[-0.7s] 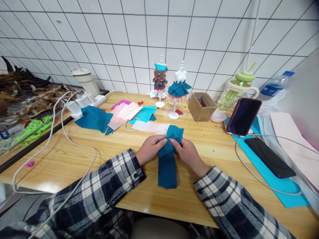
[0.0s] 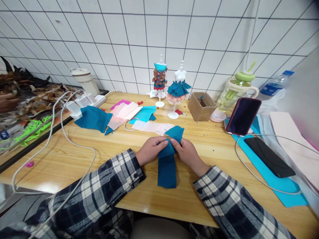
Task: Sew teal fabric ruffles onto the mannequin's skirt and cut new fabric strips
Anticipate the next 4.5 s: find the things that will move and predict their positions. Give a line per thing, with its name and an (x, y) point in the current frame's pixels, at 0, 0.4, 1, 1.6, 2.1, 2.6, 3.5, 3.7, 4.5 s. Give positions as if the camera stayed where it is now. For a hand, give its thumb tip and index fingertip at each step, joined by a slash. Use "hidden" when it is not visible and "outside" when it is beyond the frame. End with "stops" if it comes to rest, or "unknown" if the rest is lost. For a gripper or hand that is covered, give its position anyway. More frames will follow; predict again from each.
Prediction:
long teal fabric strip: (167, 163) (164, 133) (161, 135) (155, 135) (153, 136) (142, 130) (147, 132) (146, 131) (143, 132)
small teal fabric piece: (175, 133) (202, 124) (181, 137) (162, 147) (170, 145) (169, 142) (168, 142) (170, 139) (172, 139)
small black thread snips: hidden (194, 131) (181, 143) (177, 141) (177, 139) (193, 133) (178, 143) (181, 140) (185, 137)
left hand: (170, 142)/(168, 150) (155, 126)/(150, 117) (161, 135)/(164, 135) (156, 130)/(159, 123) (143, 134)/(147, 127) (127, 122)/(134, 115) (141, 122)/(141, 120) (135, 114)/(136, 113) (125, 117)/(125, 116)
right hand: (171, 139)/(171, 146) (201, 126)/(187, 130) (182, 137)/(172, 143) (172, 143)/(170, 139) (181, 140)/(178, 137) (189, 136)/(187, 130) (176, 145)/(175, 142) (179, 141)/(177, 137) (183, 139)/(179, 134)

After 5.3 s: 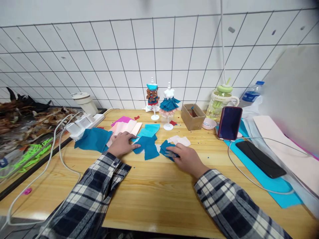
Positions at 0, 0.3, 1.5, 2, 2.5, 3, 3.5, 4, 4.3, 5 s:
long teal fabric strip: (147, 146) (150, 147) (175, 171) (177, 177) (169, 153) (182, 147) stops
small teal fabric piece: (167, 149) (170, 148) (183, 150) (165, 151) (133, 129) stops
small black thread snips: (172, 154) (161, 164) hidden (175, 150) (176, 149) (178, 155) (178, 154) (183, 146) (176, 160) (194, 140)
large peach-pink fabric sheet: (119, 130) (119, 130) (119, 130) (119, 130) (116, 129) (115, 130) (106, 129) (143, 143) (160, 150) (180, 127)
small pale pink fabric scrap: (179, 141) (179, 141) (179, 141) (167, 132) (128, 123) (128, 123) (128, 123) (128, 123) hidden hidden
pale pink fabric strip: (158, 149) (158, 149) (187, 174) (191, 160) (194, 150) stops
left hand: (140, 145)/(136, 139) (143, 143)/(140, 138) (165, 173)/(169, 164) (167, 157)/(166, 142) (121, 133)/(115, 129) (115, 137)/(110, 137) (98, 128)/(103, 129) (133, 131)/(143, 132) (154, 145)/(163, 143) (165, 161)/(171, 165)
right hand: (173, 155)/(166, 149) (167, 165)/(157, 159) (183, 150)/(187, 140) (168, 151)/(167, 144) (173, 158)/(174, 141) (174, 158)/(173, 151) (175, 157)/(174, 150) (175, 147)/(175, 141) (173, 146)/(166, 158) (183, 141)/(186, 141)

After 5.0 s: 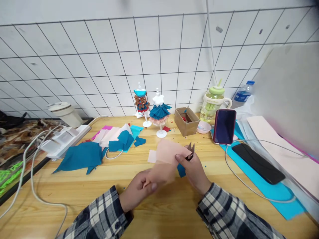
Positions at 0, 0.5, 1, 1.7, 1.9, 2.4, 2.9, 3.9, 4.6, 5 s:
small black thread snips: (190, 152) (182, 158) (181, 159) (165, 183) (163, 180) (164, 178) (163, 177) (162, 176) stops
large peach-pink fabric sheet: (167, 161) (161, 186) (158, 175) (139, 163) (138, 165) (140, 165) (141, 164) stops
left hand: (157, 185)/(166, 186) (155, 166)/(163, 169) (155, 179)/(169, 163) (144, 166)/(146, 148) (148, 170)/(150, 149) (149, 173)/(150, 151) (149, 171)/(148, 149) (153, 174)/(151, 153) (154, 175)/(151, 154) (154, 174)/(152, 157)
right hand: (177, 154)/(181, 153) (171, 161)/(177, 163) (170, 163)/(176, 162) (162, 171)/(160, 182) (161, 172)/(160, 181) (162, 171)/(162, 181) stops

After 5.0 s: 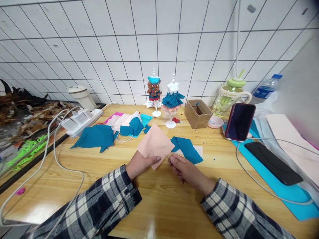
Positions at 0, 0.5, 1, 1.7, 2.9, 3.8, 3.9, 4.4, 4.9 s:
left hand: (163, 157)/(161, 142) (164, 158)/(161, 142) (163, 157)/(161, 142) (166, 162)/(165, 147) (167, 164)/(166, 147) (168, 163)/(166, 146) (168, 164)/(167, 147) (169, 165)/(169, 149) (170, 168)/(171, 154)

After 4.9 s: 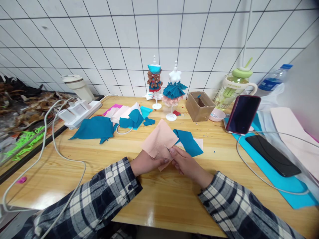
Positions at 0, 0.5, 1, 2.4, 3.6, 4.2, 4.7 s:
left hand: (169, 160)/(171, 146) (160, 145)/(163, 133) (164, 148)/(162, 136) (167, 154)/(167, 139) (164, 151)/(166, 143) (166, 152)/(169, 141) (162, 146)/(159, 133)

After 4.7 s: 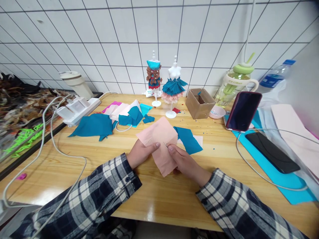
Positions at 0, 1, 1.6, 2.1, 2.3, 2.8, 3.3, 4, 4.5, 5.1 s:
left hand: (161, 143)/(158, 130) (163, 147)/(164, 136) (163, 148)/(164, 137) (165, 151)/(167, 140) (163, 145)/(164, 133) (163, 142)/(160, 129) (161, 140)/(157, 126) (162, 141)/(159, 125) (165, 144)/(163, 128) (161, 140)/(157, 124)
right hand: (168, 146)/(162, 151) (168, 146)/(163, 153) (168, 146)/(164, 154) (168, 145)/(163, 153) (168, 145)/(162, 151) (167, 145)/(166, 155) (168, 145)/(163, 155) (168, 145)/(167, 156) (168, 145)/(167, 156) (167, 146)/(165, 156)

